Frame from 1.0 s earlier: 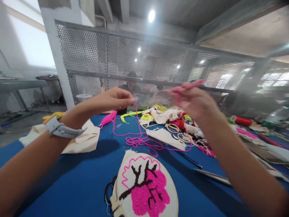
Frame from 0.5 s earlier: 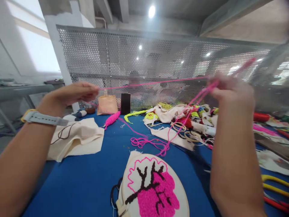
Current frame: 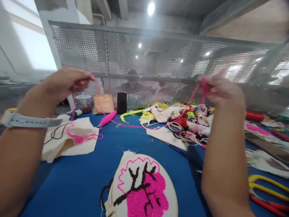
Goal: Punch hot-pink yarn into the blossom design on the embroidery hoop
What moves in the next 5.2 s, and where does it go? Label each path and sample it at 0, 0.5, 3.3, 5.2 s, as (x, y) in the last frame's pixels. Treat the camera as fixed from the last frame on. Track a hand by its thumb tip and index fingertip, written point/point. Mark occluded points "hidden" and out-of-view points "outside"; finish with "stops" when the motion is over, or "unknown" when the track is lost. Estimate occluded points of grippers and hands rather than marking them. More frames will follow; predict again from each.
loose hot-pink yarn strand: (80, 134) (154, 109) (206, 103) (176, 98)
pink punch needle: (217, 77) (164, 86) hidden (223, 76)
left hand: (94, 78)/(94, 83) (150, 82)/(153, 89) (93, 71)/(94, 76) (116, 88)/(119, 85)
right hand: (195, 71)/(193, 72) (157, 89)/(163, 84) unknown

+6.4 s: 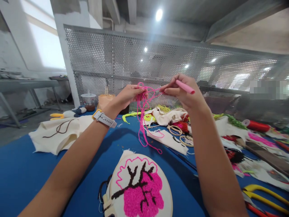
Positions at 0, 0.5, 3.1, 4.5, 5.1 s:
loose hot-pink yarn strand: (143, 110) (138, 108) (94, 132) (92, 129) (93, 130)
pink punch needle: (184, 87) (194, 86) (181, 99) (149, 133) (139, 145)
right hand: (163, 91)/(173, 85) (172, 90)/(182, 84) (167, 107)/(174, 100) (148, 131)/(151, 133) (173, 120)/(173, 122)

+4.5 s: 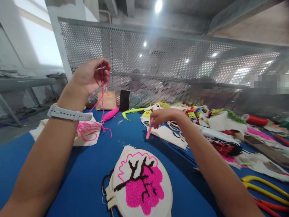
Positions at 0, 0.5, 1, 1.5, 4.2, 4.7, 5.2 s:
loose hot-pink yarn strand: (93, 125) (94, 126) (96, 127) (93, 126) (97, 128) (96, 128) (79, 128)
pink punch needle: (149, 129) (140, 140) stops
left hand: (108, 62)/(106, 63) (115, 66)/(115, 68) (115, 72)/(120, 73) (109, 68)/(114, 68) (117, 79)/(121, 81) (119, 79)/(121, 83) (128, 100)/(124, 98)
right hand: (148, 127)/(151, 128) (173, 115)/(173, 117) (188, 121)/(187, 121) (223, 179)/(212, 155) unknown

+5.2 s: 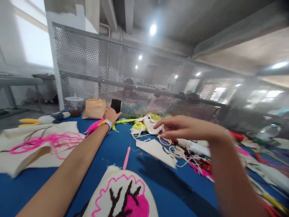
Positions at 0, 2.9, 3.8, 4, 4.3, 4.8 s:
loose hot-pink yarn strand: (56, 140) hidden hidden (46, 143) (49, 142) (52, 141)
right hand: (143, 124)/(143, 125) (116, 121)/(118, 120) (116, 121)/(118, 120) (117, 121)/(118, 120) (129, 111)/(131, 110) (192, 157)/(191, 154)

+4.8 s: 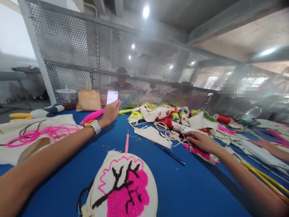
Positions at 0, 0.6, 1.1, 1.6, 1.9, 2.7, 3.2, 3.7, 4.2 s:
loose hot-pink yarn strand: (51, 133) (50, 137) (45, 136) (45, 135) (48, 133) (54, 131) stops
thin wire needle threader: hidden hidden hidden hidden (133, 131) (123, 144) (123, 147) (123, 148) (123, 150)
left hand: (123, 105)/(121, 104) (118, 142)/(119, 138) (116, 138)/(116, 137) (113, 135)/(114, 134) (114, 135)/(116, 139) (115, 145)/(118, 148) (113, 145)/(121, 145) (115, 156)/(129, 141) (118, 160)/(125, 155)
right hand: (185, 138)/(184, 136) (184, 134)/(184, 130) (198, 122)/(199, 122) (144, 95)/(145, 99) (144, 118)/(143, 121) (130, 147)/(124, 142) (129, 153)/(126, 145) (130, 151)/(129, 146) (133, 156)/(126, 150)

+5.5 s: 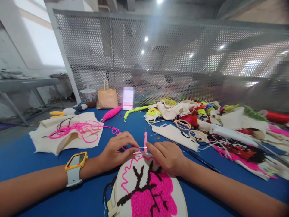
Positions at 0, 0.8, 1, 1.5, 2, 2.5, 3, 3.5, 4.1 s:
left hand: (138, 147)/(139, 150) (138, 156)/(140, 155) (138, 154)/(140, 155) (141, 154)/(139, 156) (141, 152)/(137, 153) (140, 154)/(138, 154) (139, 155)/(137, 154) (140, 157)/(137, 155) (138, 152)/(135, 152)
right hand: (152, 153)/(146, 146) (150, 160)/(142, 152) (150, 159)/(142, 151) (149, 159)/(141, 151) (151, 160)/(144, 151) (151, 160)/(143, 152) (152, 163)/(143, 154) stops

